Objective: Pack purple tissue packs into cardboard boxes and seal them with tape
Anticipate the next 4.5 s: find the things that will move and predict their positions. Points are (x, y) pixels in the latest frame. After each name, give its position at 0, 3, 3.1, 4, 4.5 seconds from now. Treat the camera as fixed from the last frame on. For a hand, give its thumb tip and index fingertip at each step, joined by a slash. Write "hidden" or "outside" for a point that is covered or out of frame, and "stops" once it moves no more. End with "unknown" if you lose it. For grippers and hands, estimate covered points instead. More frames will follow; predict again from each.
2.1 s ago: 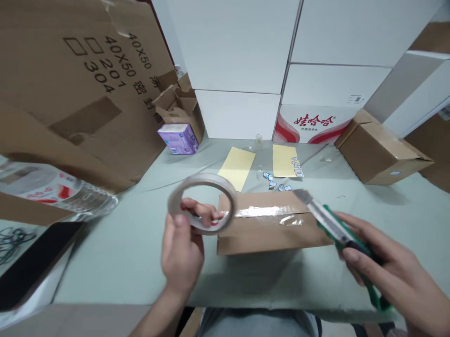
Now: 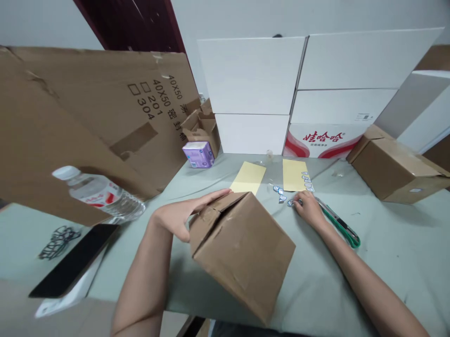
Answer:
small brown cardboard box: hidden (147, 204) (147, 204) (125, 225) (260, 239)
purple tissue pack: hidden hidden (211, 261) (331, 223) (309, 236)
right hand: (289, 197)/(291, 195) (407, 178)/(409, 172) (372, 192)/(379, 172) (349, 223)/(327, 217) (326, 265)/(324, 213)

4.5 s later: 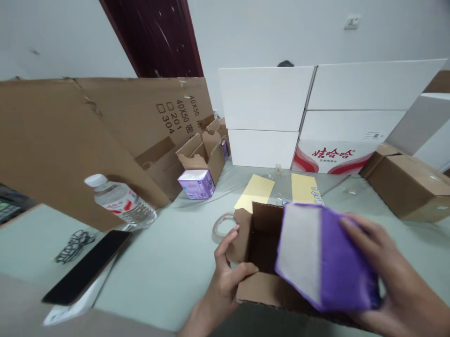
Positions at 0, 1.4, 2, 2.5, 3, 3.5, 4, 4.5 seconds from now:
roll of clear tape: (225, 228) (225, 228) (225, 228) (225, 228) (225, 228) (225, 228) (225, 228) (232, 215)
small brown cardboard box: (271, 257) (290, 247) (270, 242) (275, 245) (311, 247) (318, 248) (320, 262) (316, 266)
left hand: (255, 277)/(258, 272) (259, 270)/(258, 233) (245, 266)/(242, 232) (249, 268)/(246, 233) (288, 291)/(254, 214) (254, 280)/(251, 218) (241, 247)/(248, 225) (231, 230)/(233, 223)
right hand: (345, 293)/(340, 233) (349, 237)/(332, 225) (327, 245)/(319, 238) (315, 220)/(316, 219) unknown

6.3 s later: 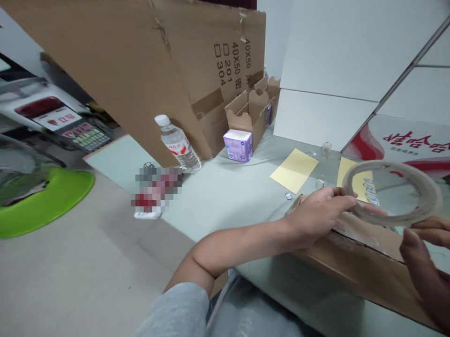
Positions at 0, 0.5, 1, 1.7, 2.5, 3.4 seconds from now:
roll of clear tape: hidden (373, 208) (371, 210) (352, 208) (344, 208) (341, 205)
green utility knife: (389, 226) (389, 226) (389, 226) (389, 226) (389, 226) (394, 246)
small brown cardboard box: (359, 257) (359, 257) (359, 257) (362, 252) (378, 251) (378, 251)

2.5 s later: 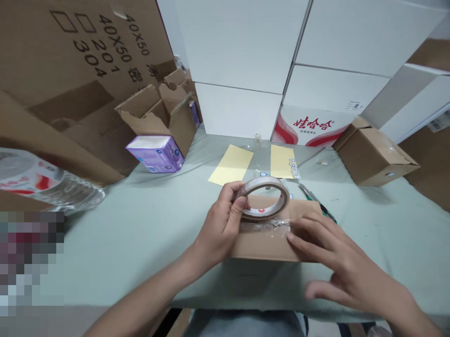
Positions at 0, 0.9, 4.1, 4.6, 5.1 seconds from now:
green utility knife: (316, 202) (306, 214) (322, 208) stops
small brown cardboard box: (278, 234) (278, 234) (224, 253) stops
left hand: (244, 194)/(247, 191) (242, 195)/(244, 188) (183, 186)/(207, 191) unknown
right hand: (306, 286)/(290, 238) (324, 199)/(310, 197) (266, 185)/(267, 179) (269, 188)/(271, 183) (267, 190)/(268, 185)

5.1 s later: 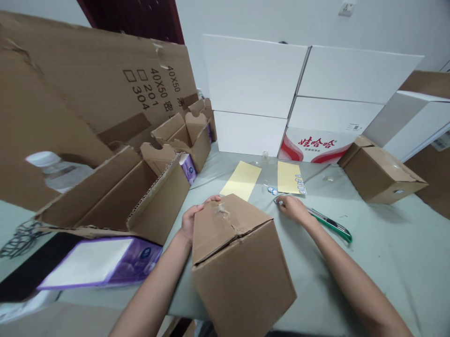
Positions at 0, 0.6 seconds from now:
small brown cardboard box: (239, 260) (250, 261)
small blue and white sticker: (278, 201) (280, 286)
left hand: (210, 199)/(221, 196) (202, 205)/(217, 200)
right hand: (275, 204)/(275, 199) (295, 277)/(296, 285)

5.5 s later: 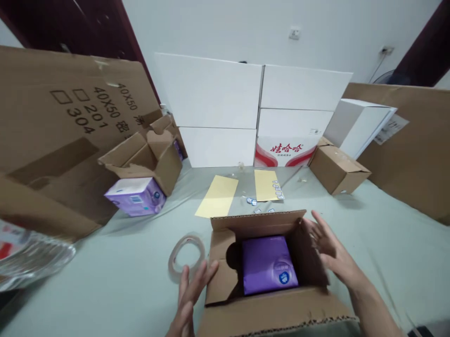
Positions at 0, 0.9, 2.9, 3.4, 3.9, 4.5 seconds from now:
roll of clear tape: (186, 257) (186, 257) (181, 260) (172, 238) (185, 247) (185, 247)
small brown cardboard box: (267, 271) (267, 257) (283, 258) (269, 261) (244, 267) (266, 266)
left hand: (217, 312)/(204, 270) (228, 287)/(225, 250) (172, 273)/(182, 243) (175, 253)/(178, 249) (195, 271)/(198, 270) (208, 265)/(207, 270)
right hand: (320, 246)/(315, 208) (305, 246)/(301, 240) (300, 218)/(296, 219) unknown

